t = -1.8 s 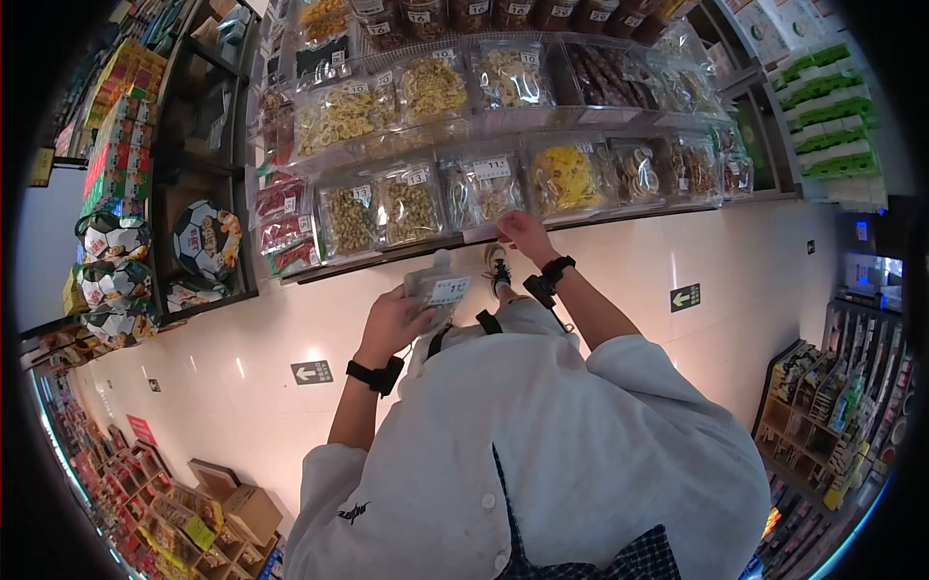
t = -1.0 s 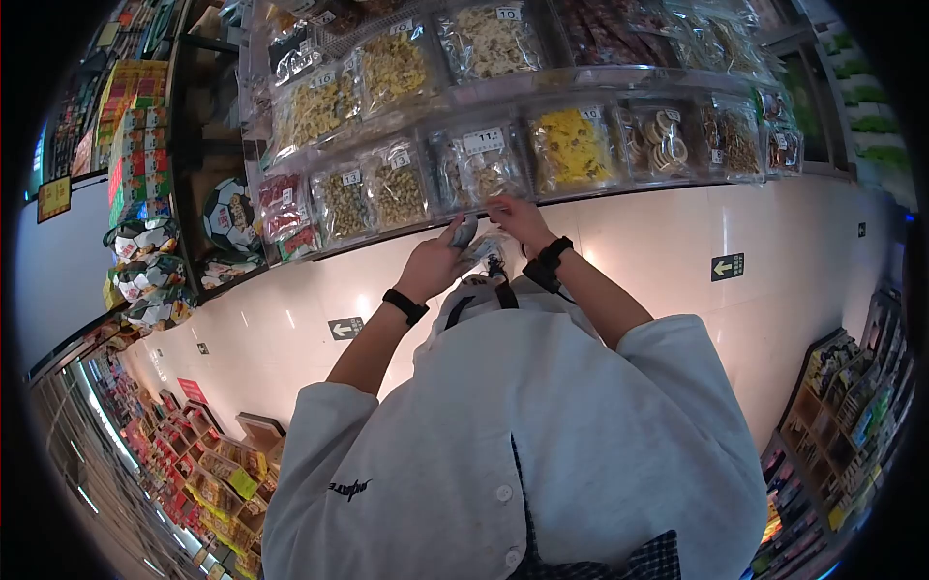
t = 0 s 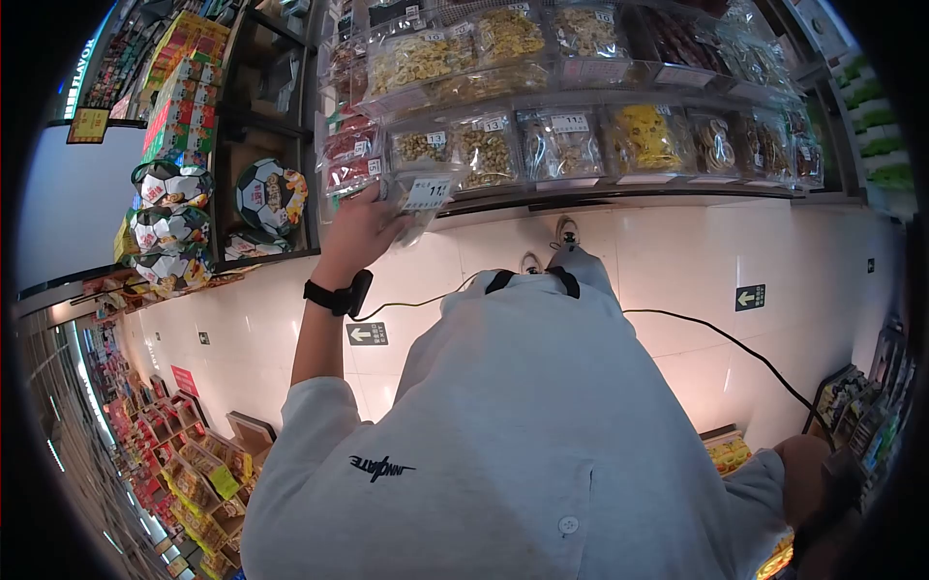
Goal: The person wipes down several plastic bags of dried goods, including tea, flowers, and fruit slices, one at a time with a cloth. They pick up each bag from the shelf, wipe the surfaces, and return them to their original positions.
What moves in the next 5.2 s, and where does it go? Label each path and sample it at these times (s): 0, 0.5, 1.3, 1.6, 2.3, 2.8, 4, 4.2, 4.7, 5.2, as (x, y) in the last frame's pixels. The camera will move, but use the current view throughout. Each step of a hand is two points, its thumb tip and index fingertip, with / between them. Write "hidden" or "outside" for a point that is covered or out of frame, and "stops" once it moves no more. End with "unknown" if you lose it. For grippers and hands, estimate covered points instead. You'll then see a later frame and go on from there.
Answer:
gray cleaning cloth: (402, 200) hidden hidden (597, 164) (584, 156) (534, 208) (693, 284) (724, 237) (661, 267) (663, 291)
clear bag of herbal tea slices, 11.8 label: (418, 206) (505, 200) (531, 232) (527, 217) (547, 226) (573, 176) (637, 221) (665, 262) (637, 263) (649, 271)
left hand: (408, 220)/(394, 218) (470, 198)/(483, 214) (500, 232)/(519, 222) (514, 217)/(522, 205) (533, 238)/(535, 215) (489, 192)/(526, 182) (618, 241)/(641, 224) (649, 260)/(667, 243) (644, 277)/(616, 251) (654, 305)/(639, 272)

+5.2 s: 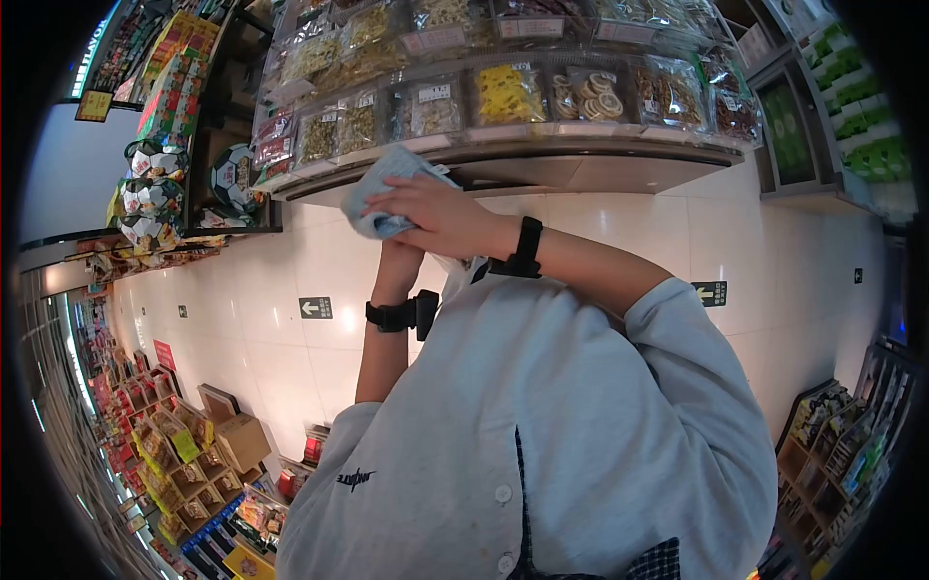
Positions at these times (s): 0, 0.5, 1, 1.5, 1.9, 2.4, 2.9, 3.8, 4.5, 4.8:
gray cleaning cloth: (386, 194) (388, 185) (417, 193) (417, 218) (431, 201) (418, 163) (376, 154) (454, 120) (462, 111) (461, 81)
clear bag of herbal tea slices, 11.8 label: (428, 196) (404, 190) (380, 184) (411, 188) (391, 205) (395, 191) (341, 181) (420, 128) (430, 102) (430, 97)
left hand: (433, 228)/(423, 199) (414, 211)/(399, 182) (356, 198)/(384, 179) (372, 201)/(400, 183) (347, 205)/(375, 183) (355, 193)/(385, 170) (303, 200)/(329, 174) (391, 126)/(399, 119) (426, 119)/(413, 98) (443, 68)/(450, 63)
right hand: (401, 231)/(374, 197) (416, 232)/(374, 213) (450, 245)/(410, 228) (459, 254)/(412, 249) (474, 235)/(428, 222) (450, 199)/(413, 174) (400, 186)/(366, 150) (439, 103)/(447, 112) (457, 97)/(467, 105) (461, 75)/(462, 78)

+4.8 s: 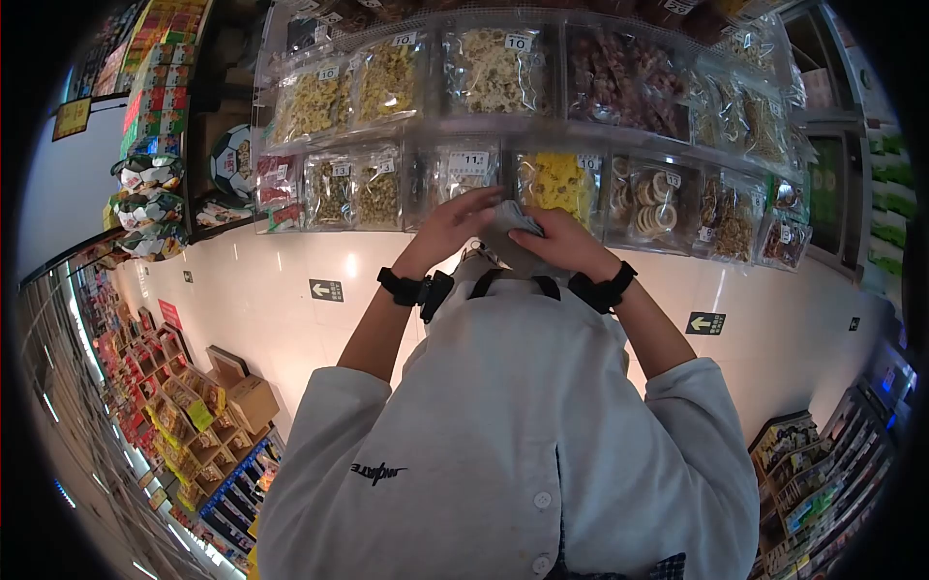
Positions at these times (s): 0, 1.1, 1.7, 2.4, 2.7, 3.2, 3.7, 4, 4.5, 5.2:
gray cleaning cloth: (512, 238) (470, 222) (502, 82) (501, 63) (551, 47) (631, 127) (447, 316) (394, 343) (345, 373) (351, 372)
clear bag of cream-white dried flowers: (496, 70) (496, 70) (496, 70) (476, 46) (489, 62) (413, 105) (383, 282) (359, 329) (379, 356) (377, 320)
left hand: (492, 217)/(500, 192) (459, 225)/(453, 212) (467, 92)/(467, 75) (457, 60)/(460, 49) (451, 66)/(458, 52) (372, 154)/(356, 118) (355, 316)/(351, 291) (341, 335)/(357, 318) (366, 351)/(372, 335) (378, 358)/(381, 346)

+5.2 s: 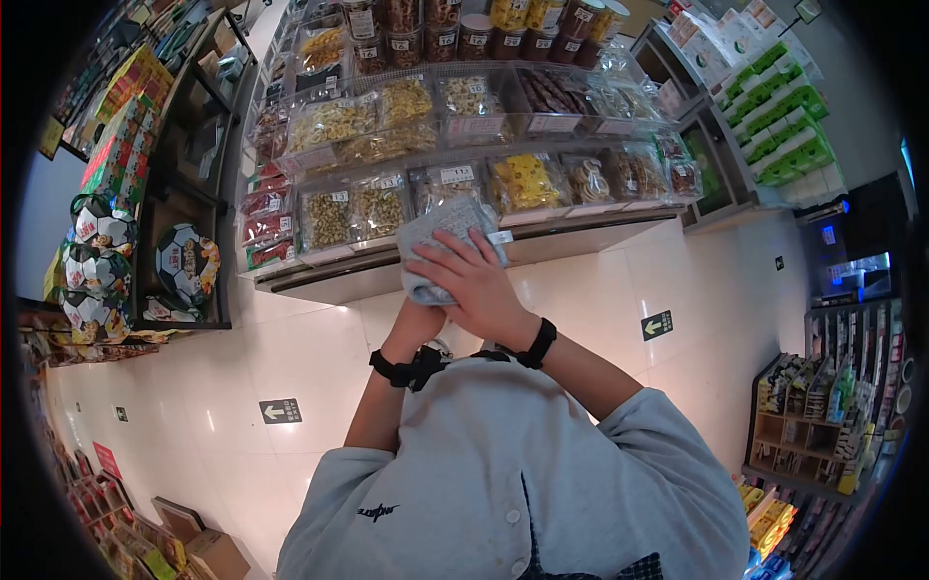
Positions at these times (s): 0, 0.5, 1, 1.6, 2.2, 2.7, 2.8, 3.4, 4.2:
gray cleaning cloth: (449, 249) (485, 233) (524, 164) (532, 125) (535, 117) (538, 110) (526, 113) (525, 142) (525, 116)
clear bag of cream-white dried flowers: (446, 233) (451, 188) (454, 145) (511, 126) (533, 172) (512, 160) (478, 157) (472, 128) (457, 136)
left hand: (447, 284)/(450, 265) (423, 194)/(454, 188) (433, 147)/(454, 144) (524, 139)/(498, 124) (507, 154)/(507, 157) (517, 158)/(505, 143) (498, 156)/(486, 149) (466, 128)/(473, 126) (435, 136)/(452, 123)
right hand: (447, 292)/(416, 258) (493, 283)/(462, 256) (530, 208)/(511, 173) (531, 142)/(523, 110) (559, 139)/(536, 138) (534, 131)/(522, 107) (514, 148)/(504, 113) (543, 185)/(522, 157) (535, 163)/(519, 132)

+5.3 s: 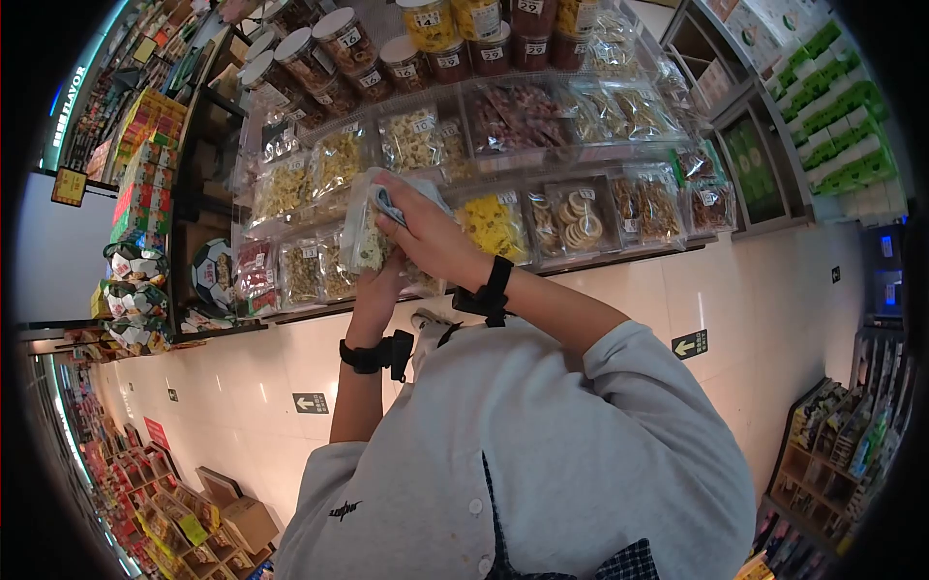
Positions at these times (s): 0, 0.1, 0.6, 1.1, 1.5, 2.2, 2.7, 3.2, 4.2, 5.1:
gray cleaning cloth: (398, 203) (400, 198) (405, 214) (372, 201) (367, 280) (458, 203) (474, 199) (465, 176) (547, 236) (521, 297)
clear bag of cream-white dried flowers: (369, 229) (367, 230) (355, 204) (361, 195) (382, 227) (452, 258) (418, 201) (427, 142) (417, 142) (417, 142)
clear bag of bright yellow dried flowers: (491, 228) (491, 228) (491, 228) (491, 228) (491, 228) (491, 228) (491, 228) (491, 228) (491, 228) (467, 254)
left hand: (396, 246)/(404, 238) (395, 247)/(402, 234) (343, 217)/(380, 206) (332, 197)/(375, 190) (348, 216)/(370, 208) (427, 232)/(444, 221) (390, 192)/(394, 187) (401, 126)/(384, 111) (465, 208)/(462, 200) (467, 289)/(461, 280)
right hand: (380, 222)/(378, 181) (379, 229)/(375, 183) (401, 272)/(371, 240) (351, 247)/(371, 182) (351, 242)/(368, 224) (436, 250)/(421, 209) (480, 226)/(470, 200) (480, 153)/(471, 157) (558, 208)/(545, 220) (524, 275)/(508, 281)

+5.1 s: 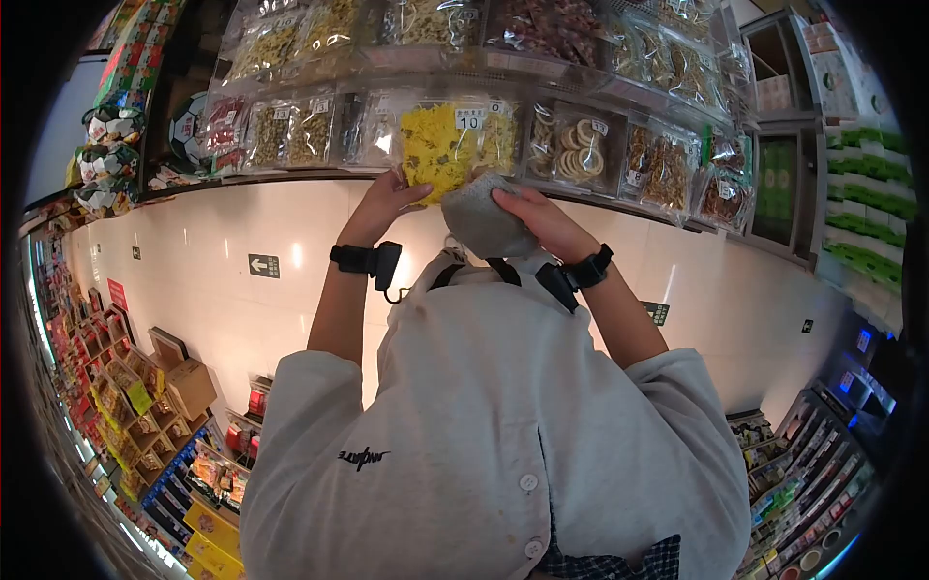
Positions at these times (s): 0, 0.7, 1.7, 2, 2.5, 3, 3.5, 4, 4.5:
gray cleaning cloth: (486, 215) (362, 227) (321, 243) (307, 268) (317, 277) (318, 278) (309, 295) (352, 245) (373, 233)
clear bag of bright yellow dried flowers: (440, 149) hidden (326, 293) (359, 273) (287, 249) (277, 245) (280, 240) (292, 253) (354, 255)
left hand: (429, 188)/(427, 175) (378, 266)/(373, 220) (334, 301)/(326, 268) (336, 290)/(339, 257) (281, 256)/(299, 232) (270, 245)/(284, 224) (266, 259)/(293, 235) (274, 256)/(304, 231) (319, 259)/(349, 215)
right hand: (496, 191)/(478, 192) (360, 285)/(326, 250) (314, 273)/(288, 242) (317, 308)/(285, 292) (342, 313)/(303, 301) (337, 313)/(306, 290) (320, 333)/(282, 325) (358, 278)/(327, 247) (346, 266)/(365, 204)

